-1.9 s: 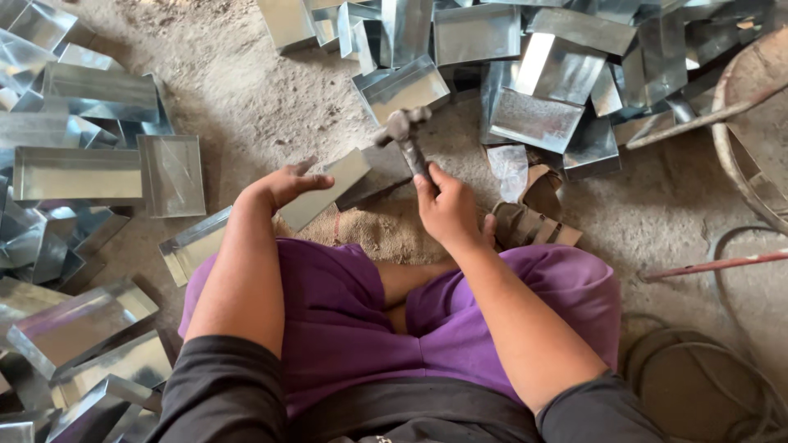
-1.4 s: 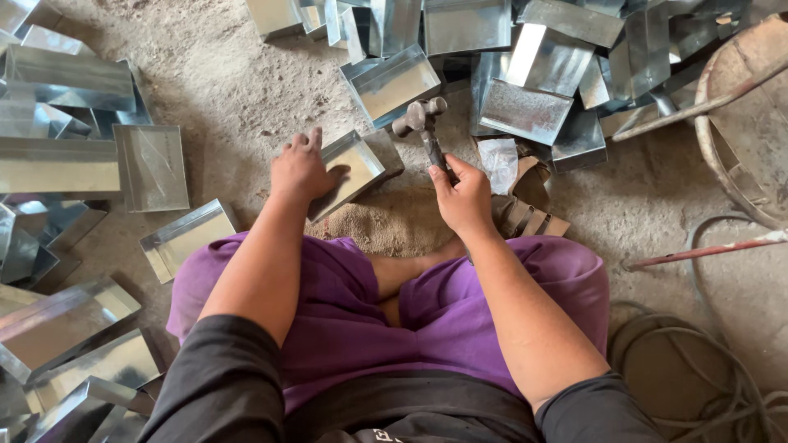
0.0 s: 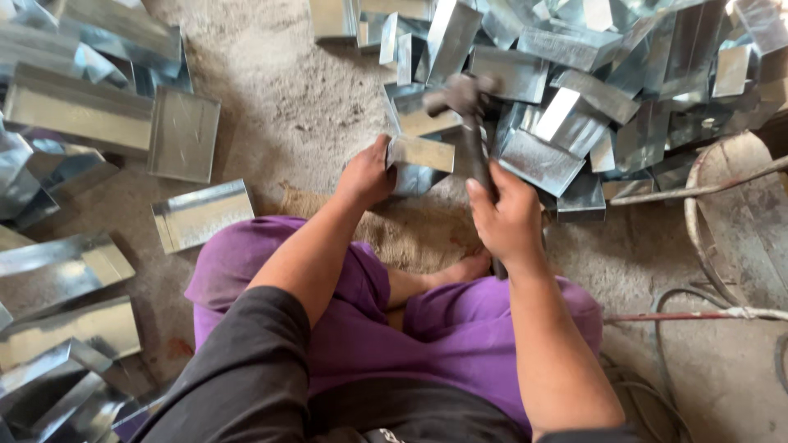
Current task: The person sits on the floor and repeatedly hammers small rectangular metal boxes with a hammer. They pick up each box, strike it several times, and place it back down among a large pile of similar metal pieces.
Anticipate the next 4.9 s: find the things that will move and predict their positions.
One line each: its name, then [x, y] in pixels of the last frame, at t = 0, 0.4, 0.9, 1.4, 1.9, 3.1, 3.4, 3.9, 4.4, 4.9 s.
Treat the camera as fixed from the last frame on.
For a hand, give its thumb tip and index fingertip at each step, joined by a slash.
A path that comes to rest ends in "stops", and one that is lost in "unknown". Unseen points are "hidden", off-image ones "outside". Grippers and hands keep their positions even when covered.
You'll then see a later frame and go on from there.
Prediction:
ball-peen hammer: [475, 145] [484, 184] [496, 190] [436, 183] [415, 210] [465, 191] [478, 188] [519, 174] [428, 154] [513, 185]
rectangular sheet-metal box: [419, 166] [378, 200] [380, 158] [373, 157] [377, 157] [379, 159] [403, 186] [398, 177] stops
left hand: [390, 167]/[387, 144] [383, 159]/[393, 144] [343, 150]/[346, 150] [343, 149]/[347, 150] [342, 151]/[345, 152] [378, 179]/[394, 176] [389, 158]/[388, 159] [379, 156]/[383, 144] [385, 159]/[385, 150] [381, 156]/[384, 140]
right hand: [472, 189]/[475, 177] [472, 211]/[475, 213] [481, 225]/[489, 206] [439, 224]/[447, 206] [420, 240]/[428, 215] [455, 212]/[455, 221] [468, 210]/[468, 211] [510, 213]/[523, 186] [436, 185]/[442, 157] [497, 214]/[501, 202]

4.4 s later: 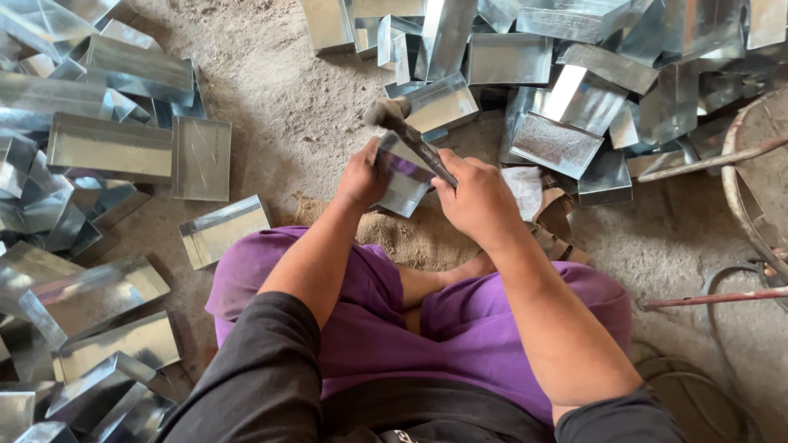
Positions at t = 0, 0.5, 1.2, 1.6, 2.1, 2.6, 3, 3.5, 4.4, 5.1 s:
ball-peen hammer: [421, 148] [515, 167] [459, 172] [444, 179] [469, 167] [477, 163] [444, 182] [452, 178] [453, 188] [443, 185]
rectangular sheet-metal box: [401, 174] [404, 169] [358, 167] [354, 165] [346, 181] [363, 170] [357, 167] [361, 167] stops
left hand: [387, 157]/[386, 148] [381, 155]/[383, 139] [380, 167]/[359, 134] [376, 170]/[349, 133] [337, 165]/[333, 130] [377, 164]/[383, 160] [374, 164]/[381, 158] [374, 164]/[383, 159] [364, 212]/[370, 136] [369, 204]/[361, 135]
right hand: [433, 178]/[435, 149] [502, 199]/[506, 186] [464, 210]/[470, 194] [452, 211]/[461, 188] [463, 198]/[465, 191] [472, 200]/[482, 188] [447, 206]/[455, 197] [451, 206]/[458, 209] [458, 212]/[465, 197] [449, 211]/[452, 204]

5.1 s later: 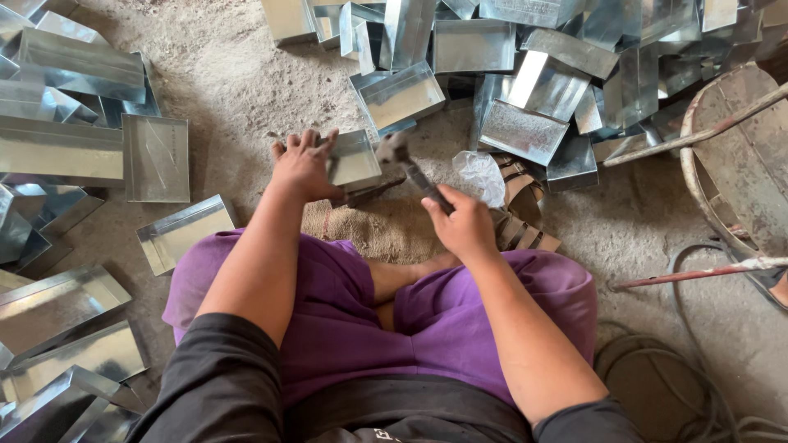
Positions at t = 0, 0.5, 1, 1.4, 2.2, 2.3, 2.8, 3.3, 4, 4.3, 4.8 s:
ball-peen hammer: [419, 176] [673, 201] [444, 154] [703, 187] [447, 160] [466, 154] [418, 174] [448, 153] [435, 162] [445, 165] [454, 170]
rectangular sheet-metal box: [339, 161] [330, 182] [344, 151] [362, 135] [354, 142] [345, 173] [322, 181] [343, 164] [338, 166] [345, 175] [367, 152]
left hand: [346, 200]/[334, 129] [340, 173]/[308, 151] [343, 178]/[305, 113] [373, 181]/[331, 111] [353, 171]/[325, 111] [345, 173]/[323, 128] [325, 175]/[315, 168] [343, 201]/[343, 137] [368, 164]/[332, 125] [352, 170]/[328, 146] [334, 141]/[334, 132]
right hand: [426, 203]/[429, 195] [598, 215]/[612, 178] [443, 184]/[447, 191] [610, 216]/[617, 170] [453, 193]/[455, 190] [469, 190]/[467, 188] [424, 200]/[432, 210] [455, 186]/[457, 183] [441, 185]/[444, 196] [446, 183]/[446, 199] [452, 185]/[453, 201]

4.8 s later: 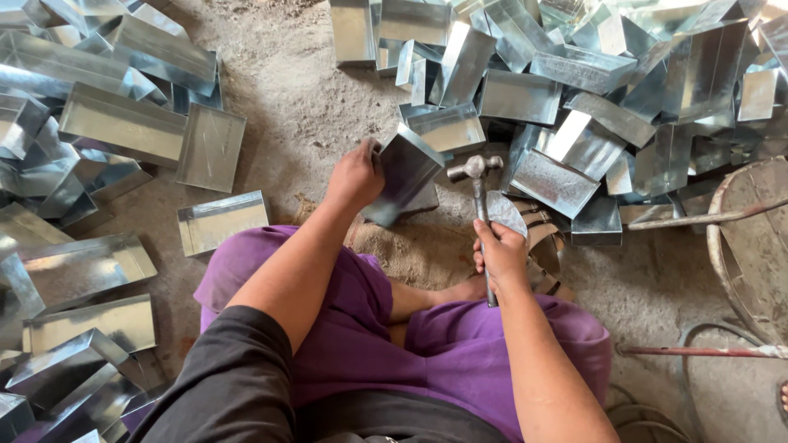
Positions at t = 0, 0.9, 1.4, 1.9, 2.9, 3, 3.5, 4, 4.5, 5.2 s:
ball-peen hammer: [481, 207] [468, 135] [495, 190] [478, 198] [411, 214] [407, 216] [418, 207] [439, 221] [419, 248] [410, 263]
rectangular sheet-metal box: [401, 175] [426, 171] [416, 185] [380, 197] [364, 162] [366, 162] [365, 166] [365, 172] [384, 217] hidden
left hand: [374, 158]/[375, 150] [395, 175]/[394, 153] [395, 183]/[390, 153] [373, 165]/[339, 110] [346, 155]/[338, 156] [346, 153]/[338, 154] [347, 157]/[337, 159] [348, 156]/[338, 158] [363, 201]/[379, 181] [413, 176]/[399, 154]
right hand: [476, 221]/[474, 235] [464, 186]/[477, 160] [489, 221]/[487, 208] [474, 230]/[473, 223] [424, 241]/[429, 219] [422, 242]/[428, 219] [425, 234]/[433, 214] [441, 241]/[442, 242] [433, 273]/[434, 274] [418, 274]/[423, 250]

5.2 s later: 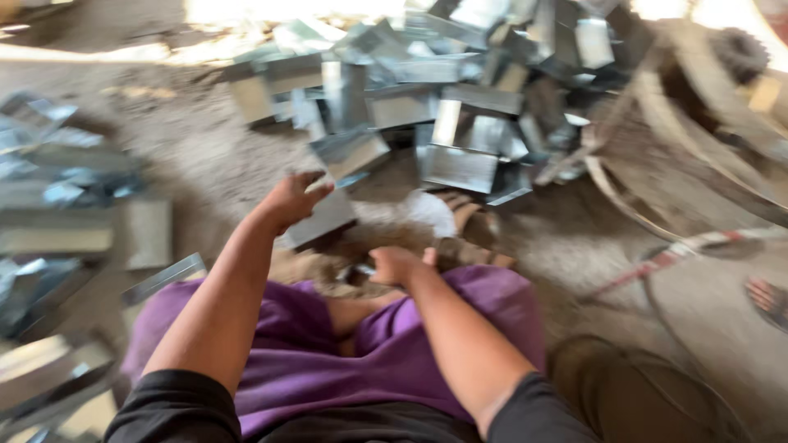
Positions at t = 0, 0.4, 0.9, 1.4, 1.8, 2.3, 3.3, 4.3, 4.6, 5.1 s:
ball-peen hammer: [366, 271] [386, 261] [397, 257] [417, 186] [401, 190] [361, 212] [380, 218] [393, 190] [454, 146] [347, 158]
rectangular sheet-metal box: [165, 282] [165, 282] [192, 275] [284, 205] [299, 207] [302, 202] [312, 216] [309, 204] [346, 195] [344, 198]
left hand: [330, 190]/[319, 177] [120, 270]/[111, 272] [211, 288]/[212, 290] [274, 222]/[278, 221] [320, 236]/[301, 179] [313, 238]/[299, 180] [303, 201]/[313, 193] [320, 195]/[322, 189] stops
right hand: [375, 278]/[375, 256] [391, 271]/[391, 241] [400, 270]/[404, 248] [420, 209]/[428, 192] [390, 205]/[395, 194] [359, 219]/[364, 211] [382, 235]/[387, 228] [392, 205]/[399, 212] [439, 173]/[440, 151] [354, 180]/[357, 175]

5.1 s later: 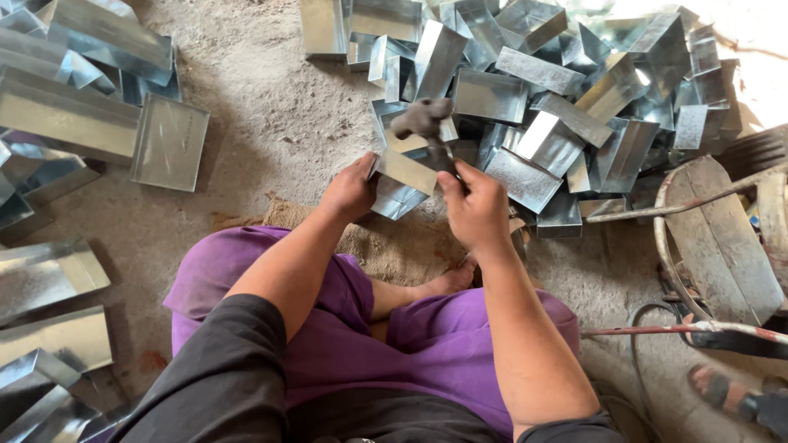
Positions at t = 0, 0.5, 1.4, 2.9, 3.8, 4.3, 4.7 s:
ball-peen hammer: [438, 150] [510, 186] [460, 197] [465, 198] [486, 200] [425, 200] [458, 187]
rectangular sheet-metal box: [401, 185] [364, 182] [361, 186] [384, 162] [337, 197] [337, 200] [354, 178]
left hand: [377, 175]/[378, 166] [365, 176]/[378, 171] [368, 228]/[370, 147] [392, 203]/[358, 137] [353, 192]/[319, 161] [353, 198]/[320, 155] [354, 214]/[354, 148]
right hand: [441, 179]/[440, 171] [500, 204]/[493, 196] [456, 210]/[452, 212] [457, 226]/[461, 213] [465, 213]/[458, 212] [428, 213]/[429, 216] [452, 204]/[451, 203]

